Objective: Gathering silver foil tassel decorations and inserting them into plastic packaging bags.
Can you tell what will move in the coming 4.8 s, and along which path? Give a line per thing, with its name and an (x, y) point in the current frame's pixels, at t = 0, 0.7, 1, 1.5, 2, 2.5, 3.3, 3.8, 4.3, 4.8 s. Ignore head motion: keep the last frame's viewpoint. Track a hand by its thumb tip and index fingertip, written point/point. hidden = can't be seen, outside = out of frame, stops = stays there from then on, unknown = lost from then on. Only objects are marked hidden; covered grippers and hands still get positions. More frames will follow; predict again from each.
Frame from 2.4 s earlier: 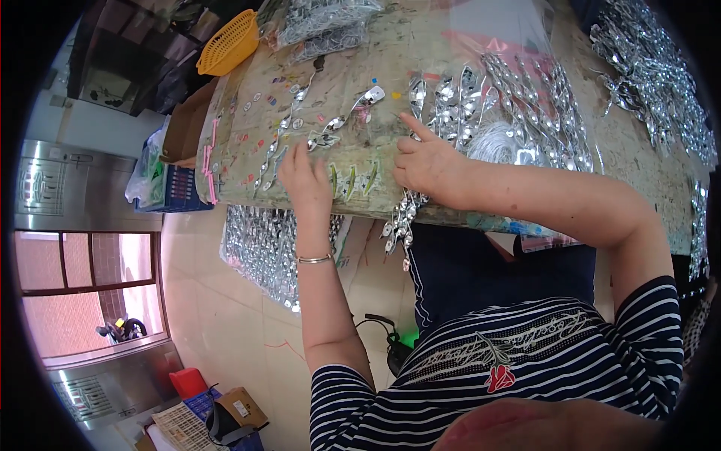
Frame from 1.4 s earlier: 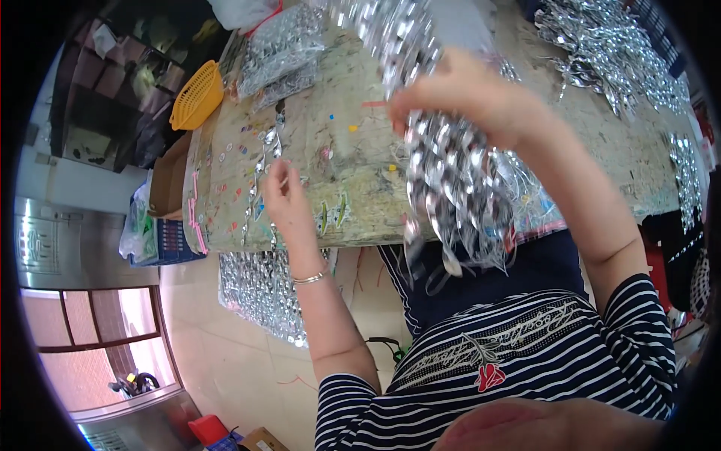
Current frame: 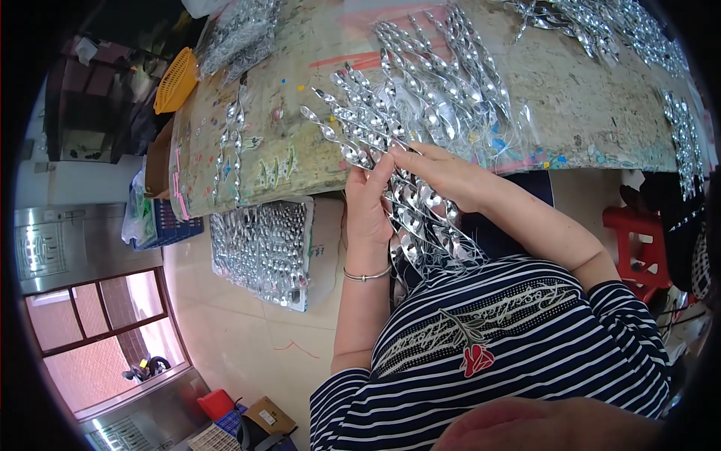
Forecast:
left hand: (381, 158)/(379, 141) (367, 163)/(360, 145) (363, 166)/(361, 147) (366, 165)/(368, 150) (362, 169)/(363, 152) (365, 170)/(366, 155) (366, 168)/(369, 160) (366, 168)/(364, 159) (365, 169)/(368, 157) (367, 168)/(365, 164)
right hand: (396, 156)/(402, 151) (391, 179)/(388, 164) (395, 177)/(387, 161) (401, 149)/(394, 150) (407, 154)/(397, 150) (405, 150)/(405, 154) (401, 169)/(397, 160) (397, 172)/(396, 160) (394, 170)/(398, 160) (391, 177)/(396, 160)

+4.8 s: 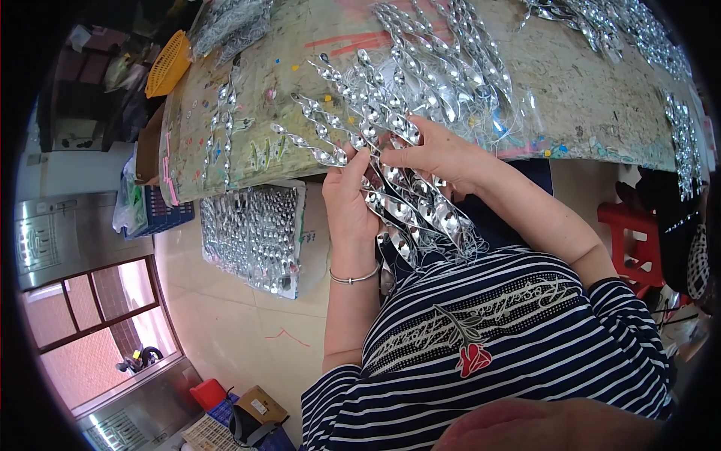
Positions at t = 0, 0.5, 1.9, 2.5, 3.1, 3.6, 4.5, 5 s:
bunch of twisted silver foil tassels: (389, 160) (391, 160) (390, 161) (389, 160) (385, 164) (385, 169) (393, 156) (405, 123)
left hand: (362, 148)/(360, 145) (366, 152)/(362, 139) (373, 147)/(376, 140) (367, 153)/(367, 141) (368, 154)/(364, 137) (360, 155)/(356, 141) (365, 140)/(360, 125) (358, 122)/(365, 107)
right hand: (387, 159)/(392, 142) (393, 156)/(390, 138) (391, 167)/(386, 145) (397, 154)/(397, 136) (394, 170)/(390, 144) (392, 170)/(387, 140) (396, 144)/(394, 121) (416, 84)/(415, 68)

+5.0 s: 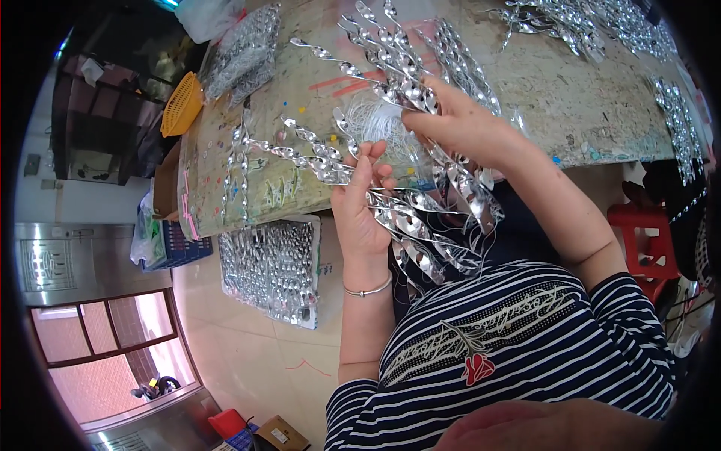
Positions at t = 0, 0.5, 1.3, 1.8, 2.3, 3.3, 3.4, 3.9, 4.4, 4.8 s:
bunch of twisted silver foil tassels: (400, 158) (391, 155) (375, 174) (368, 175) (369, 171) (385, 182) (384, 183) (388, 177) (376, 182) (385, 186)
left hand: (358, 160)/(364, 146) (382, 161)/(402, 149) (335, 160)/(349, 160) (345, 168)/(350, 156) (337, 174)/(347, 160) (357, 169)/(355, 163) (357, 169)/(356, 164) (362, 169)/(357, 153) (341, 173)/(367, 150) (358, 172)/(365, 152)
right hand: (405, 122)/(405, 106) (368, 128)/(371, 100) (390, 180)/(392, 161) (385, 194)/(388, 170) (387, 185)/(389, 161) (406, 195)/(417, 176) (409, 197)/(420, 177) (392, 166)/(402, 161) (368, 192)/(380, 162) (374, 211)/(381, 172)

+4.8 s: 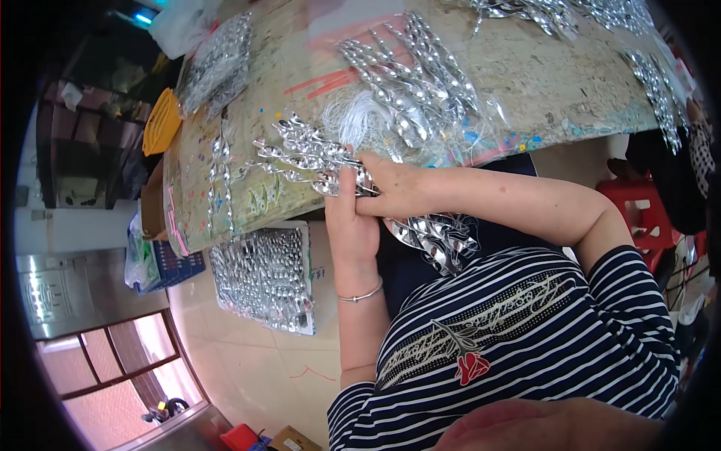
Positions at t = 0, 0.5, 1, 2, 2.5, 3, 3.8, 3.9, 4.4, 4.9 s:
bunch of twisted silver foil tassels: (366, 180) (375, 190) (395, 188) (529, 188) (516, 156) (519, 145) (518, 149) (513, 132) (504, 140) (512, 155)
clear plastic bag of silver tassels: (419, 86) (419, 86) (419, 86) (416, 89) (416, 87) (417, 90) (431, 82) (433, 83) (430, 85) (436, 89)
left hand: (338, 169)/(344, 148) (316, 181)/(318, 151) (348, 157)/(346, 143) (426, 106)/(420, 99) (421, 108)/(421, 97) (417, 116)/(420, 102) (473, 115)/(477, 102) (479, 118)/(484, 105) (483, 103)/(480, 72) (458, 90)/(459, 70)
right hand: (357, 207)/(361, 168) (378, 223)/(366, 188) (400, 222)/(394, 191) (543, 226)/(536, 201) (528, 194)/(510, 168) (526, 183)/(520, 163) (516, 183)/(506, 129) (514, 168)/(510, 111) (498, 173)/(499, 114) (513, 186)/(509, 120)

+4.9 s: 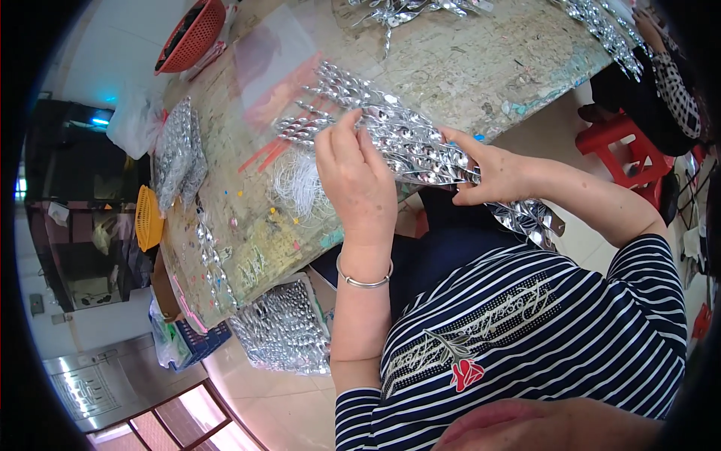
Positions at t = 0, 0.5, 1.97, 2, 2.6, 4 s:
bunch of twisted silver foil tassels: (453, 167) (454, 169) (440, 158) (435, 158) (405, 142) (376, 131)
clear plastic bag of silver tassels: (363, 126) (364, 125) (354, 123) (353, 124) (347, 124) (361, 121)
left hand: (366, 135)/(359, 114) (359, 126)/(354, 113) (393, 118)/(390, 111) (396, 117)/(392, 110) (417, 123)/(415, 110) (383, 177)/(357, 167)
right hand: (462, 199)/(441, 131) (463, 202)/(437, 135) (438, 195)/(416, 146) (433, 196)/(413, 150) (385, 158)/(368, 130) (421, 189)/(411, 143)

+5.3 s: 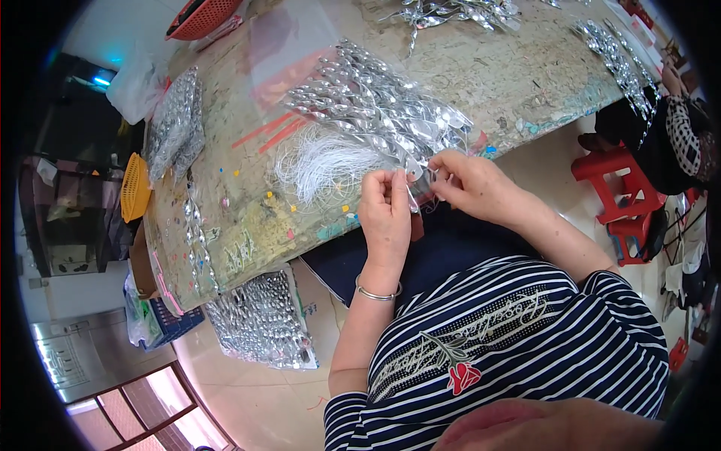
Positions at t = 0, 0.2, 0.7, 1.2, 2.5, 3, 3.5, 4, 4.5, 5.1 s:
bunch of twisted silver foil tassels: (389, 124) (390, 127) (382, 117) (375, 116) (384, 124) (378, 119) (385, 127) (382, 121) (365, 60) (386, 85)
clear plastic bag of silver tassels: (377, 113) (377, 114) (379, 115) (374, 114) (375, 114) (379, 115) (386, 124) (382, 121) (367, 53) (392, 90)
left hand: (400, 173)/(398, 180) (398, 173)/(393, 180) (405, 175)/(401, 180) (404, 177)/(399, 182) (397, 181)/(392, 184) (400, 185)/(393, 186) (412, 196)/(392, 199) (399, 199)/(399, 216) (269, 98)/(285, 126) (390, 158)/(386, 180)
right hand: (437, 186)/(437, 171) (459, 179)/(452, 162) (433, 177)/(424, 158) (409, 160)/(398, 141) (487, 189)/(453, 172) (429, 181)/(402, 171) (479, 133)/(478, 97) (471, 118)/(472, 117) outside (477, 71)/(474, 67)

